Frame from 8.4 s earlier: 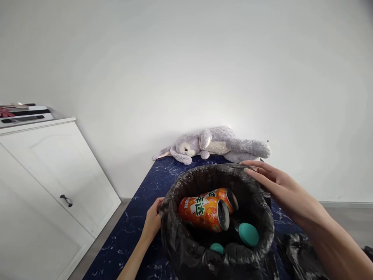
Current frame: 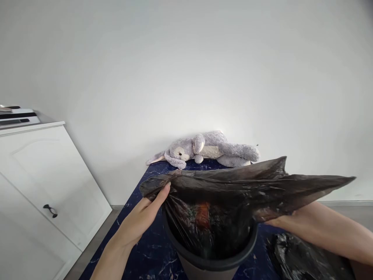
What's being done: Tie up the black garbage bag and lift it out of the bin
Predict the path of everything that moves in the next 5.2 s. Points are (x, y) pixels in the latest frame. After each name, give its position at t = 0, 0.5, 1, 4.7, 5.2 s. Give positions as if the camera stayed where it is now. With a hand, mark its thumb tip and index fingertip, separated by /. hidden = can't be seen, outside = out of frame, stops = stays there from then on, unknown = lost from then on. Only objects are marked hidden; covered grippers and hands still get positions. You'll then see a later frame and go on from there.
filled black garbage bag: (219, 205) (210, 199) (217, 232) (224, 243) (218, 249)
left hand: (173, 191)/(172, 186) (147, 173)/(156, 164) (156, 189)/(162, 225) (205, 242)/(208, 225) (204, 233)/(203, 201)
right hand: (254, 212)/(245, 197) (276, 162)/(263, 151) (272, 173)/(274, 194) (238, 233)/(217, 216) unknown

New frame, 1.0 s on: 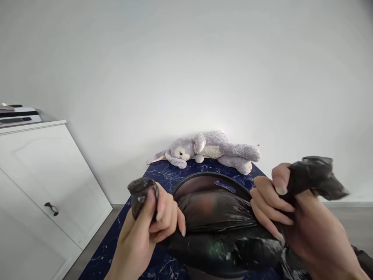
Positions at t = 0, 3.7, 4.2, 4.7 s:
filled black garbage bag: (219, 229) (225, 241) (219, 246) (215, 250)
left hand: (157, 186)/(164, 222) (206, 240)/(210, 223) (205, 231)/(204, 199) (190, 213)/(194, 221)
right hand: (274, 172)/(276, 193) (239, 231)/(218, 215) unknown

